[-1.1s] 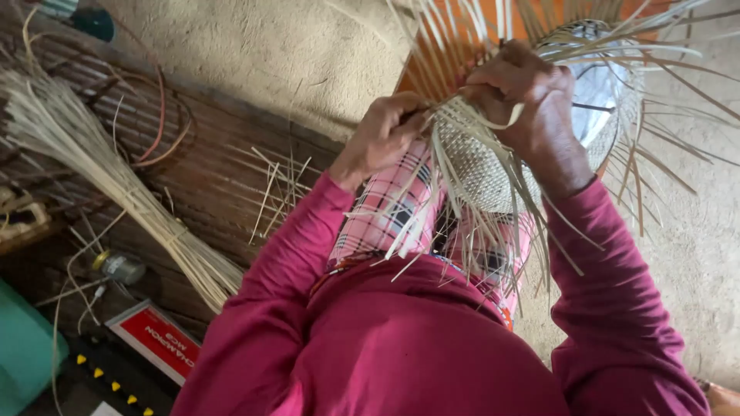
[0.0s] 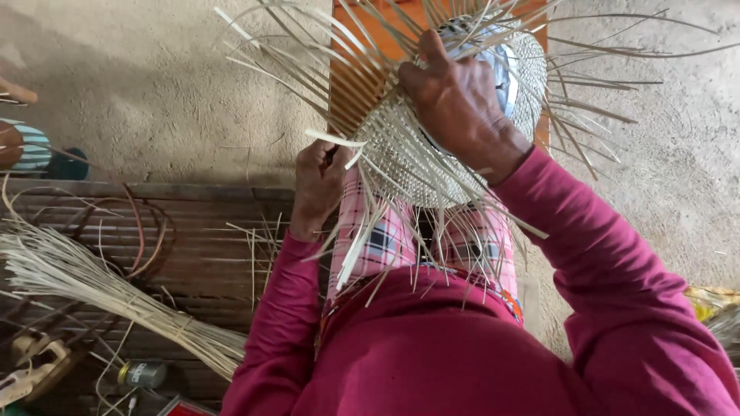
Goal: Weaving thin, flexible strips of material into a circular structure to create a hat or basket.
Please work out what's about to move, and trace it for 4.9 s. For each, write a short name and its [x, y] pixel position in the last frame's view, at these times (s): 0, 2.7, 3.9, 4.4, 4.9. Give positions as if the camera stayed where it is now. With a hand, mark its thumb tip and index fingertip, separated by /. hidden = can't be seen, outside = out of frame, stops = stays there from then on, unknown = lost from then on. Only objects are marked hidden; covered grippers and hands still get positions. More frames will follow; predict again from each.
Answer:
partly woven straw hat: [453, 113] hidden [445, 86] stops
tied bundle of straw strips: [125, 300] [125, 300] [124, 322] [131, 303] [138, 296]
left hand: [348, 147]/[350, 155] [261, 327]/[268, 322] [166, 313]/[162, 320] [126, 299]/[132, 287] [125, 291]/[127, 273]

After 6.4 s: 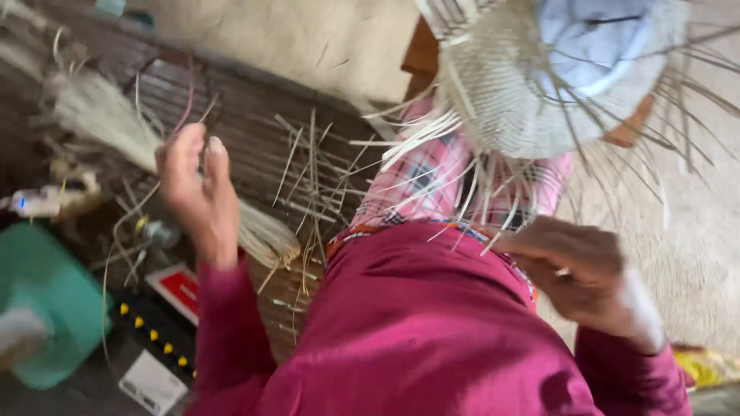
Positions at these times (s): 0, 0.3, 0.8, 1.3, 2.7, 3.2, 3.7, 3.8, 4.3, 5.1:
partly woven straw hat: [561, 60] [561, 60] [561, 60] [561, 60] [561, 60] [561, 60] [561, 60] [561, 60] [561, 60] [557, 100]
single long straw strip: [488, 246] [529, 274] [589, 199] [681, 182] outside [695, 64] outside outside outside [527, 26]
left hand: [218, 151]/[200, 129] [534, 260]/[529, 246] [454, 201]/[446, 222] [487, 245]/[505, 243] [684, 300]/[702, 258] [386, 93]/[371, 108] [356, 3]/[347, 29] outside/[375, 13] outside [478, 124]/[495, 32]
right hand: [515, 262]/[501, 245] [547, 265]/[532, 253] outside outside outside unknown

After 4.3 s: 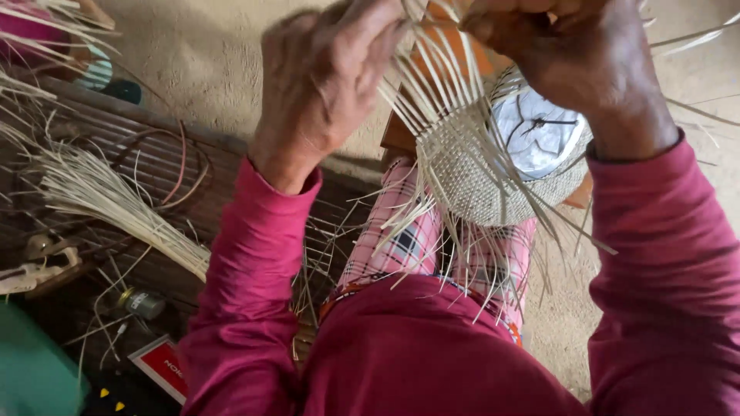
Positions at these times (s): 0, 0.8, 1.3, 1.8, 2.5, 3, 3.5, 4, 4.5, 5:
partly woven straw hat: [509, 141] [515, 142] [521, 144] [520, 146] [520, 145] [518, 149] [518, 148] [530, 147] [522, 146] [522, 147]
single long straw strip: [445, 21] [475, 108] [402, 145] [424, 137] [461, 112] hidden hidden hidden hidden hidden
left hand: [405, 26]/[403, 18] [442, 192]/[447, 118] [371, 129]/[374, 126] [412, 153]/[413, 158] [411, 151]/[409, 159] [413, 149]/[410, 151] [412, 150]/[406, 155] [413, 156]/[413, 157] [409, 154]/[409, 155] [413, 152]/[410, 143]
right hand: [471, 28]/[472, 23] [479, 79]/[471, 78] [441, 112]/[442, 119] [439, 110]/[450, 122] [496, 117]/[520, 123] [476, 133]/[503, 141] [476, 128]/[495, 128] [433, 133]/[436, 143] [437, 115]/[433, 134] [437, 121]/[421, 136]

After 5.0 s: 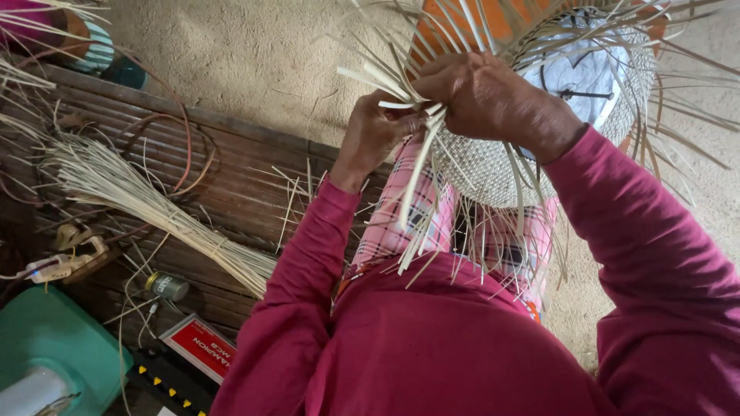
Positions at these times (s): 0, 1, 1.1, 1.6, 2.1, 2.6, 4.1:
left hand: [424, 124]/[419, 114] [427, 120]/[435, 112] [428, 118]/[440, 119] [432, 116]/[440, 112] [438, 115]/[437, 116] [436, 111]/[444, 107] [450, 103]/[458, 78]
right hand: [450, 89]/[432, 107] [425, 100]/[433, 97] [441, 101]/[439, 111] [440, 91]/[447, 91] [446, 76]/[431, 82] [440, 96]/[437, 100] [451, 82]/[459, 81]

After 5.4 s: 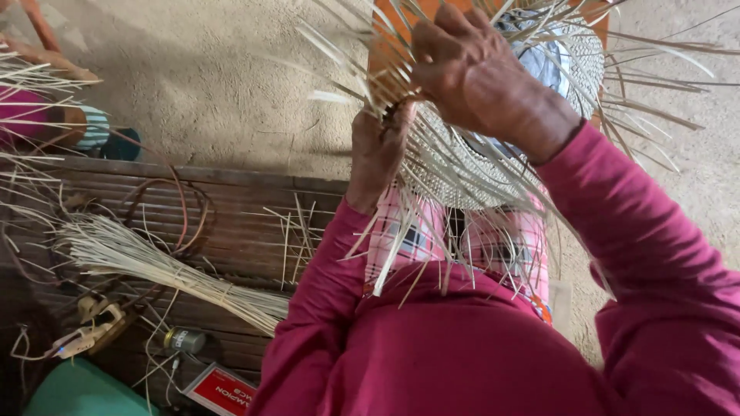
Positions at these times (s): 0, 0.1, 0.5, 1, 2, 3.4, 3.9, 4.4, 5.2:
partly woven straw hat: [503, 106] [504, 104] [502, 101] [510, 106] [502, 109] [495, 118] [474, 124] [483, 112] [481, 113]
left hand: [410, 104]/[416, 111] [411, 104]/[417, 119] [409, 96]/[418, 110] [418, 110]/[411, 119] [405, 101]/[408, 103] [386, 152]/[372, 170] [362, 176]/[362, 186] [365, 151]/[357, 158] [383, 142]/[385, 149]
right hand: [419, 78]/[428, 80] [422, 79]/[430, 84] [428, 109]/[437, 119] [475, 166]/[470, 173] [527, 221]/[520, 215] unknown

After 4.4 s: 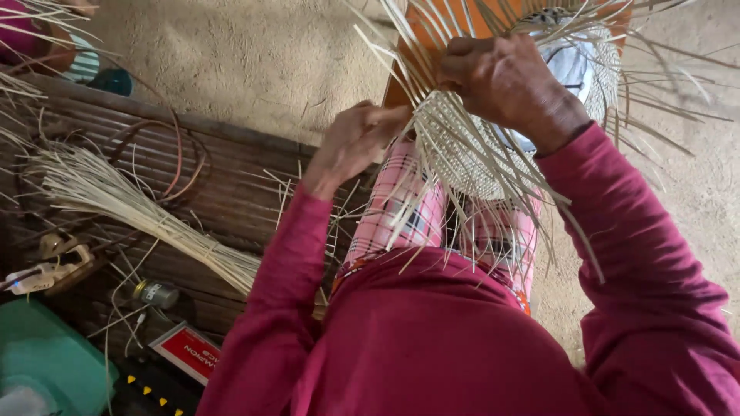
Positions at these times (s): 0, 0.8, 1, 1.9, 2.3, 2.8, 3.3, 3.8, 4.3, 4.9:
partly woven straw hat: [517, 104] [518, 104] [522, 103] [523, 104] [524, 108] [524, 109] [524, 105] [537, 101] [531, 99] [525, 107]
left hand: [390, 125]/[380, 130] [412, 117]/[413, 125] [417, 115]/[414, 122] [418, 120]/[422, 108] [411, 117]/[418, 119] [415, 122]/[410, 127] [409, 113]/[416, 113] [412, 107]/[426, 110] [420, 103]/[425, 109] [419, 102]/[419, 112]
right hand: [448, 69]/[455, 78] outside [447, 85]/[471, 55] [420, 79]/[410, 85] [427, 86]/[417, 100] [430, 92]/[415, 104] [429, 87]/[419, 103] [422, 85]/[421, 90] [435, 92]/[433, 101] [443, 96]/[436, 110]

